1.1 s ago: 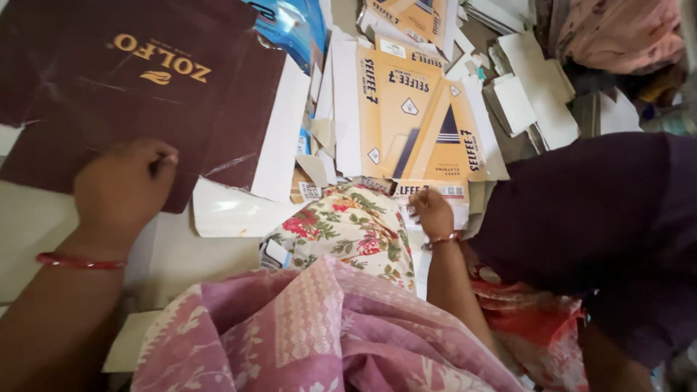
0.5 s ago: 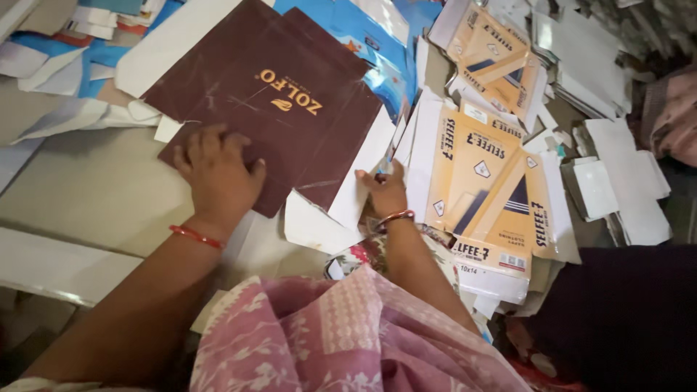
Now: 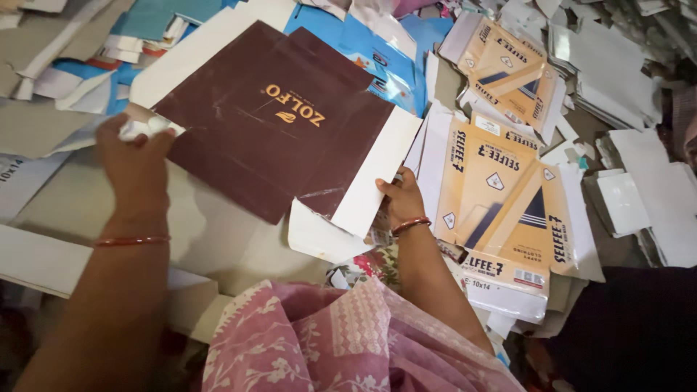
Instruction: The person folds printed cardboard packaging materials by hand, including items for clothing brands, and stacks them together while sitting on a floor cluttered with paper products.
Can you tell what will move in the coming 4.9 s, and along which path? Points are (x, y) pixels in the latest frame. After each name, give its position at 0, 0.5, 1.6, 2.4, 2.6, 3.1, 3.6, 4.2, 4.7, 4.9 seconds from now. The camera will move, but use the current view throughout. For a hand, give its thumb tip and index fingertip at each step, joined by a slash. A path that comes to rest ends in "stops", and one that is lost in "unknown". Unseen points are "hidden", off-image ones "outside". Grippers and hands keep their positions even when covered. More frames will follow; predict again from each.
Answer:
maroon ZOLFO flat cardboard box: (278, 122) (270, 133) (308, 123) (350, 113) (357, 115) (397, 90) (379, 90) (422, 109) (377, 84) (359, 95)
left hand: (171, 131)/(128, 112) (166, 123)/(160, 135) (261, 163)/(263, 174) (298, 205)/(296, 177) (300, 200)/(297, 186) (311, 169)/(296, 155) (352, 208)/(341, 183) (324, 227)/(325, 199) (342, 184)/(334, 157) (340, 192)/(327, 163)
right hand: (377, 181)/(387, 168) (381, 173)/(378, 156) (374, 181)/(371, 179) (374, 188)/(367, 186) (375, 187)/(370, 189) (392, 179)/(387, 173) (393, 176)/(376, 174) (420, 174)/(413, 168) (384, 180)/(364, 179) (377, 182)/(365, 174)

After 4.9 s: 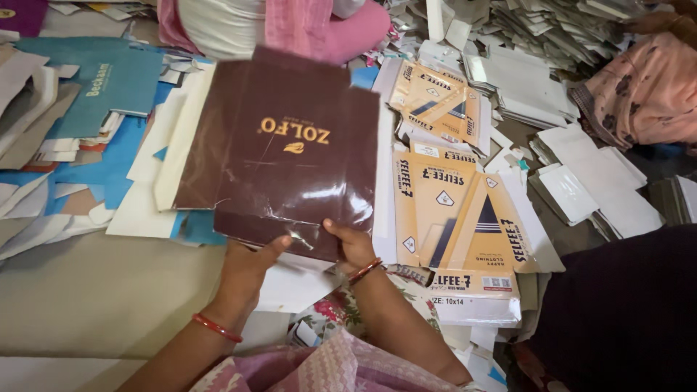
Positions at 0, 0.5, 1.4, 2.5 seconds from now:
maroon ZOLFO flat cardboard box: (291, 150) (301, 172) (272, 172) (320, 151)
left hand: (289, 241)/(274, 216) (269, 248)/(258, 234) (278, 261)/(276, 267) (292, 266)/(291, 240)
right hand: (329, 222)/(318, 217) (334, 220)/(332, 221) (319, 229)/(313, 230) (364, 214)/(374, 205)

